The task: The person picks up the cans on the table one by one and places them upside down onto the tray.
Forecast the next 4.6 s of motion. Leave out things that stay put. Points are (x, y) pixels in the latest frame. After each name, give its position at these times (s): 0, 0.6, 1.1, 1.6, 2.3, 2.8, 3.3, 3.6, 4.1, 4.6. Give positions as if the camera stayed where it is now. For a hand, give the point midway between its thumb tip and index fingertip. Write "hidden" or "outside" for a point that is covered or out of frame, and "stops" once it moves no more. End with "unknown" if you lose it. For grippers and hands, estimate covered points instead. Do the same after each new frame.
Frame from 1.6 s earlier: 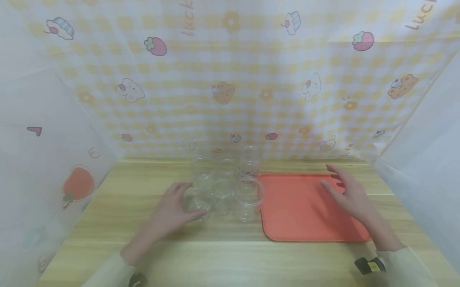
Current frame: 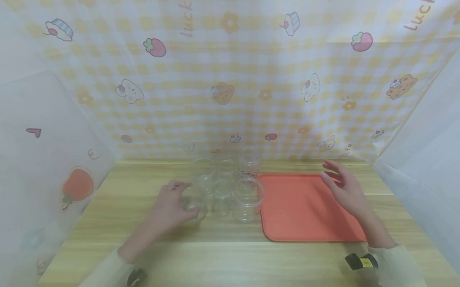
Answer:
short clear plastic can: (193, 203) (183, 200) (178, 197) (175, 191) (176, 185) (182, 179) (188, 176) (190, 175) stops
left hand: (191, 198) (180, 194) (173, 191) (170, 185) (168, 179) (171, 174) (175, 172) stops
right hand: (322, 168) (323, 169) (323, 169) (321, 170) (314, 169) (313, 168) (310, 166) (308, 165) stops

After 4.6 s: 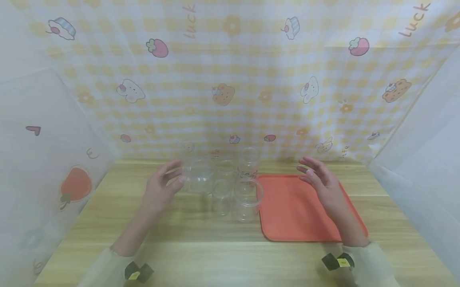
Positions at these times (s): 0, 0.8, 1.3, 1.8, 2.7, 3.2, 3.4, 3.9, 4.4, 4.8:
short clear plastic can: (193, 175) (196, 174) (199, 174) (201, 175) (205, 174) (209, 172) (210, 173) (213, 172) (216, 172) (219, 171)
left hand: (179, 171) (182, 170) (186, 170) (186, 170) (190, 169) (195, 167) (197, 167) (200, 168) (203, 166) (207, 166)
right hand: (304, 165) (302, 166) (300, 167) (298, 167) (290, 167) (285, 166) (284, 166) (281, 165) (276, 165) (274, 165)

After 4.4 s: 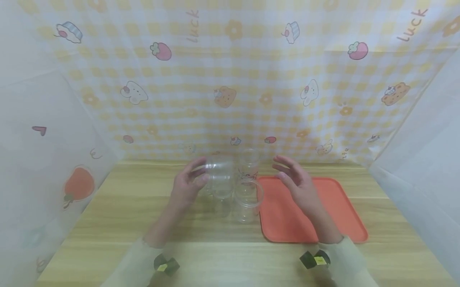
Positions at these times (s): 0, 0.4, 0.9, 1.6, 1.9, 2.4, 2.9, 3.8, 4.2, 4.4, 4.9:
short clear plastic can: (217, 172) (220, 171) (225, 170) (231, 170) (233, 170) (237, 170) (241, 171) (248, 171) (255, 171) (259, 171) (269, 172)
left hand: (204, 167) (208, 166) (213, 166) (220, 165) (221, 166) (225, 165) (229, 166) (228, 178) (228, 185) stops
right hand: (277, 166) (274, 166) (269, 165) (261, 165) (258, 166) (251, 167) (249, 169) (255, 168) (262, 169) (266, 169) (275, 172)

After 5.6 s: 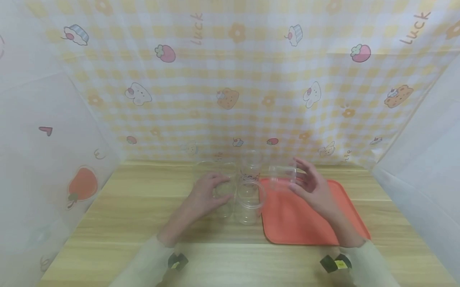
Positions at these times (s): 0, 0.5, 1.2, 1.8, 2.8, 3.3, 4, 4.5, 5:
short clear plastic can: (283, 173) (291, 173) (296, 173) (301, 173) (306, 174) (308, 179) (320, 185) (330, 190) (332, 191)
right hand: (290, 172) (297, 173) (304, 172) (307, 172) (313, 174) (313, 177) (317, 179) (327, 185) (329, 185)

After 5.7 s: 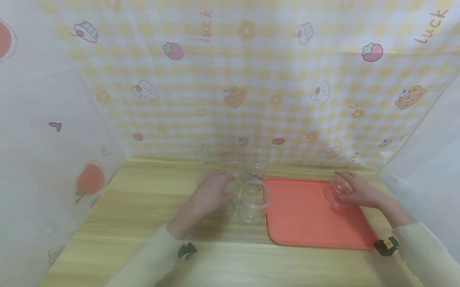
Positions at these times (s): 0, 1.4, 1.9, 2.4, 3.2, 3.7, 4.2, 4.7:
tall narrow clear plastic can: (227, 199) (213, 197) (206, 196) (204, 195) (201, 190) (206, 184) (214, 179) (218, 174)
left hand: (232, 188) (212, 183) (202, 181) (195, 183) (188, 178) (190, 173) (194, 170) (194, 166)
right hand: (335, 186) (344, 177) (351, 177) (348, 181) (344, 182) (342, 180) (338, 176) (331, 172)

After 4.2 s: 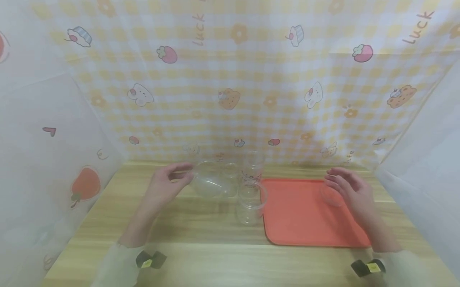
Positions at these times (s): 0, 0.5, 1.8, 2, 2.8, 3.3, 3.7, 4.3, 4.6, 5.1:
tall narrow clear plastic can: (210, 180) (214, 175) (224, 168) (225, 168) (233, 167) (237, 167) (240, 166) (246, 166) (249, 166) (252, 165)
left hand: (189, 172) (189, 168) (201, 163) (203, 163) (210, 162) (214, 162) (217, 162) (223, 162) (226, 163) (228, 162)
right hand: (332, 176) (325, 171) (306, 166) (303, 165) (291, 164) (283, 164) (279, 164) (275, 163) (274, 163) (271, 164)

